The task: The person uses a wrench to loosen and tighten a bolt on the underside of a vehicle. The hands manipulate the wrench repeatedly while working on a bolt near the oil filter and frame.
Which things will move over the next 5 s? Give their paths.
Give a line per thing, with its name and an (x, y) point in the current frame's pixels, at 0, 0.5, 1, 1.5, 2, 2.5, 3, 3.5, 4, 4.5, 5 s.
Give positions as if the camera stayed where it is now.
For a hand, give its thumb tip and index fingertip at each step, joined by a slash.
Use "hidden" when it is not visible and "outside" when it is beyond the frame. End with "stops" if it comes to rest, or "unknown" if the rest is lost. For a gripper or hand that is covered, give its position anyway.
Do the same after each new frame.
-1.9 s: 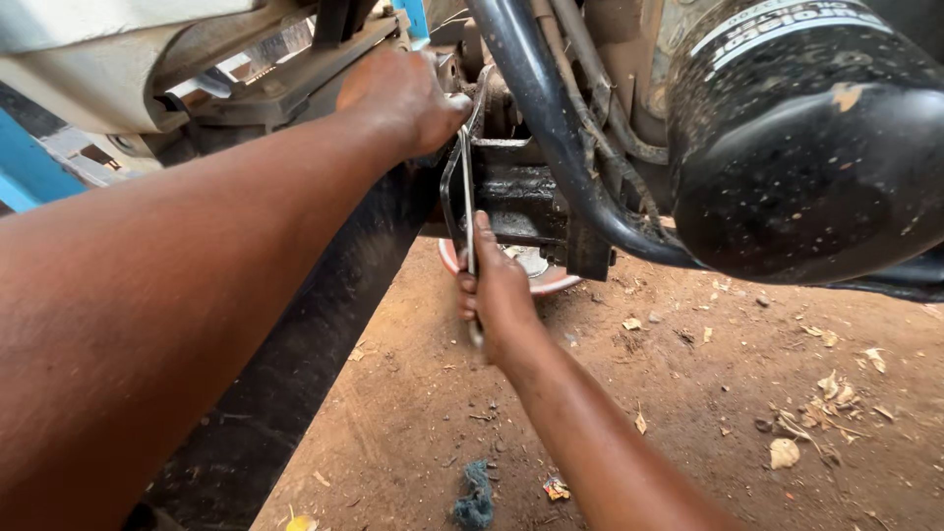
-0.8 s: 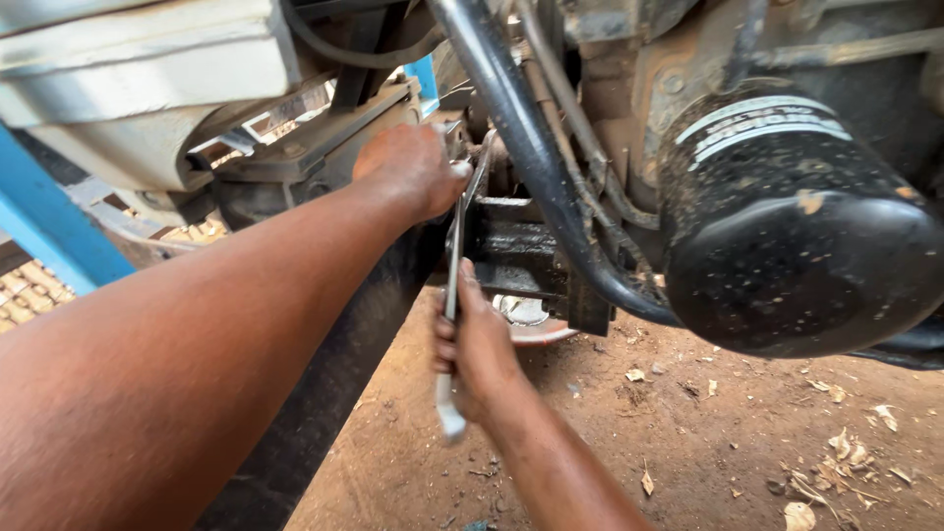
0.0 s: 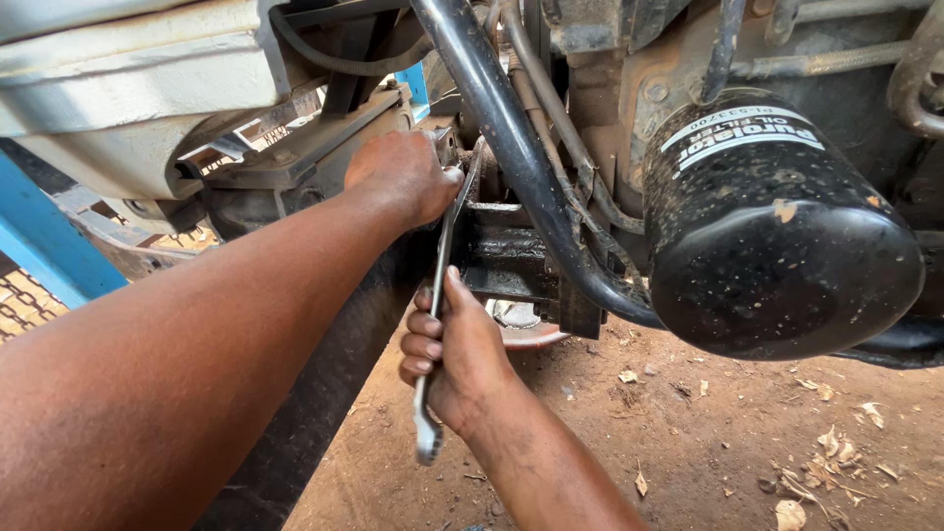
long silver ring wrench: (437, 302) (470, 291) (418, 309) (466, 269) (404, 310) (456, 294) (434, 305) (465, 289) (474, 278) (421, 302) (425, 300)
left hand: (461, 183)/(424, 174) (469, 189)/(419, 173) (462, 190)/(422, 176) (454, 183)/(419, 171) (462, 184)/(422, 171) (456, 189)/(414, 179) (464, 183)/(419, 173) (456, 184)/(422, 170) (458, 183)/(419, 174) (468, 183)/(424, 172) (458, 189)/(408, 185)
right hand: (454, 271)/(424, 305) (486, 291)/(460, 337) (437, 269)/(399, 309) (478, 273)/(462, 322) (436, 278)/(396, 310) (474, 289)/(452, 334) (454, 274)/(422, 308) (480, 290)/(462, 337) (485, 276)/(470, 330) (443, 277)/(408, 320) (441, 287)/(410, 328)

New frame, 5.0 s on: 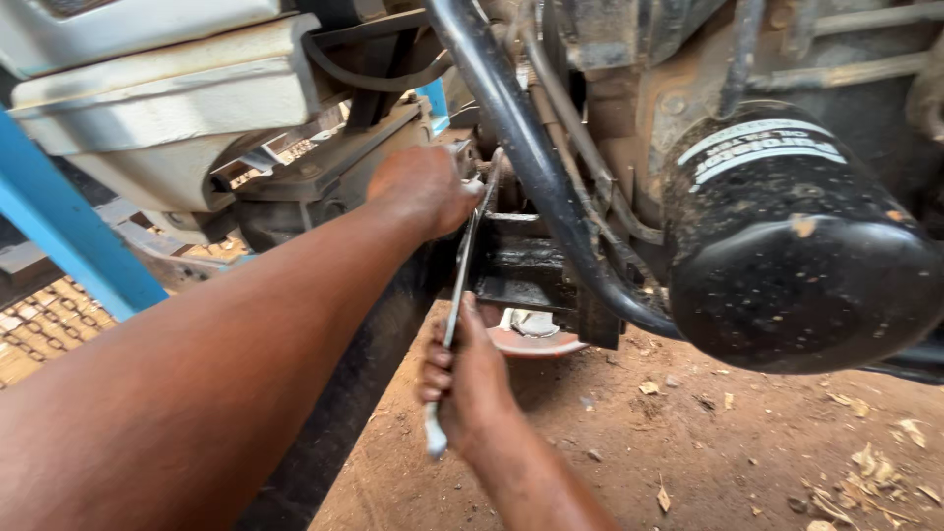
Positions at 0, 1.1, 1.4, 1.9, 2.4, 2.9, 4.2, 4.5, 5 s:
long silver ring wrench: (453, 310) (465, 311) (484, 304) (437, 320) (495, 309) (505, 288) (483, 308) (481, 315) (461, 321)
left hand: (486, 200)/(437, 197) (491, 198)/(446, 187) (485, 198)/(445, 186) (490, 200)/(445, 189) (487, 203)/(444, 189) (478, 200)/(441, 192) (486, 201)/(451, 179) (491, 212)/(449, 185) (481, 182)/(441, 196)
right hand: (468, 297)/(437, 337) (481, 287)/(457, 326) (491, 300)/(474, 350) (460, 301)/(421, 341) (512, 303)/(486, 354) (517, 293)/(503, 343) (498, 299)/(471, 337) (496, 312)/(472, 355) (479, 298)/(453, 333)

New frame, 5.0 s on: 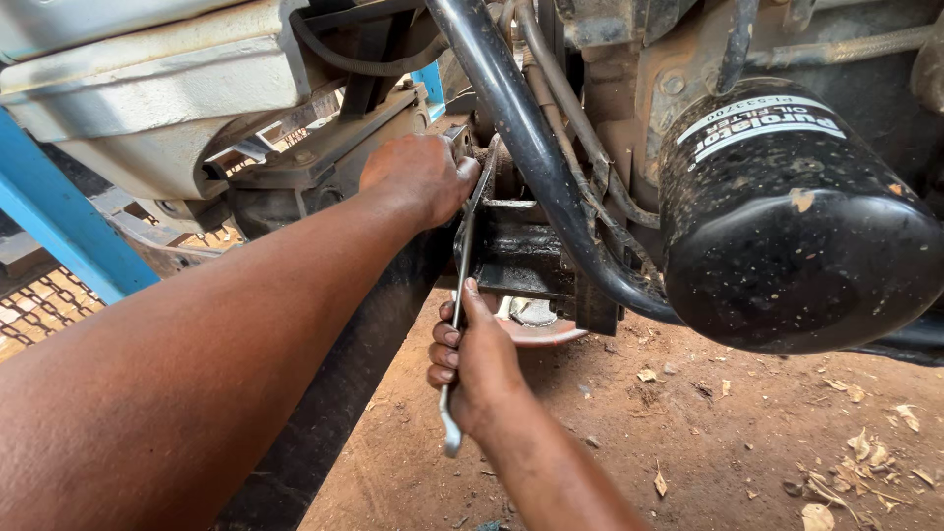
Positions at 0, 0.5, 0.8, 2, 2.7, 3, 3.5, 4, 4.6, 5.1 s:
long silver ring wrench: (457, 307) (464, 307) (447, 302) (410, 271) (484, 280) (461, 299) (480, 286) (484, 293) (476, 287) (430, 292)
left hand: (476, 166)/(435, 181) (477, 148)/(457, 166) (489, 166)/(447, 168) (455, 172)/(445, 153) (472, 184)/(436, 171) (485, 185)/(446, 179) (493, 168)/(445, 168) (488, 184)/(442, 166) stops
right hand: (475, 284)/(449, 319) (481, 287)/(450, 321) (467, 274)/(434, 307) (387, 268)/(354, 313) (481, 301)/(476, 341) (475, 301)/(443, 343) (494, 295)/(468, 341) (497, 297)/(472, 344) (485, 295)/(457, 343) (452, 287)/(408, 326)

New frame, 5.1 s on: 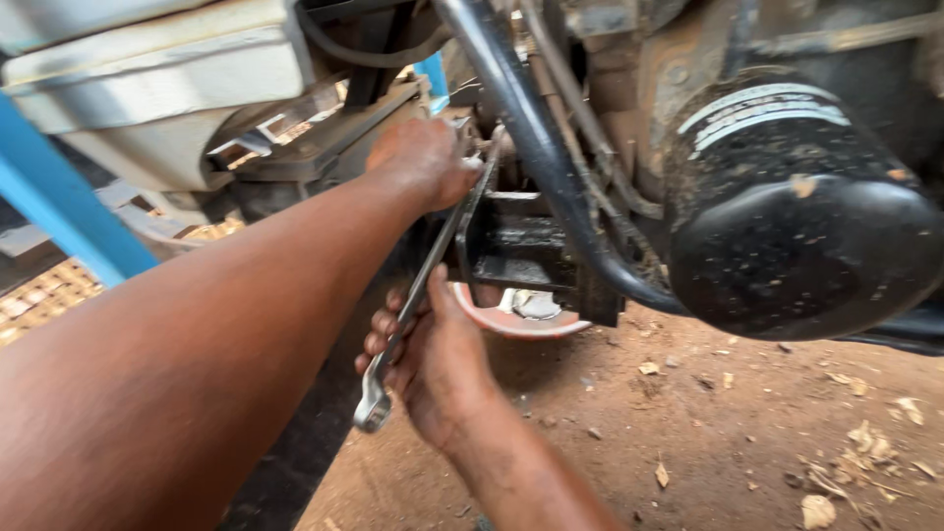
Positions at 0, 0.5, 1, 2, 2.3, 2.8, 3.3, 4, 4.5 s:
long silver ring wrench: (422, 280) (467, 277) (492, 263) (492, 260) (420, 277) (491, 261) (457, 279) (531, 270) (530, 269)
left hand: (482, 176)/(439, 157) (473, 165)/(429, 158) (472, 174)/(430, 163) (480, 162)/(433, 155) (477, 170)/(440, 153) (478, 166)/(433, 158) (465, 171)/(424, 156) (456, 173)/(455, 154) (466, 179)/(452, 151)
right hand: (444, 275)/(399, 315) (480, 293)/(460, 342) (504, 291)/(497, 335) (506, 289)/(491, 330) (440, 264)/(396, 309) (504, 286)/(491, 328) (470, 280)/(442, 333) (532, 292)/(515, 337) (533, 291)/(516, 333)

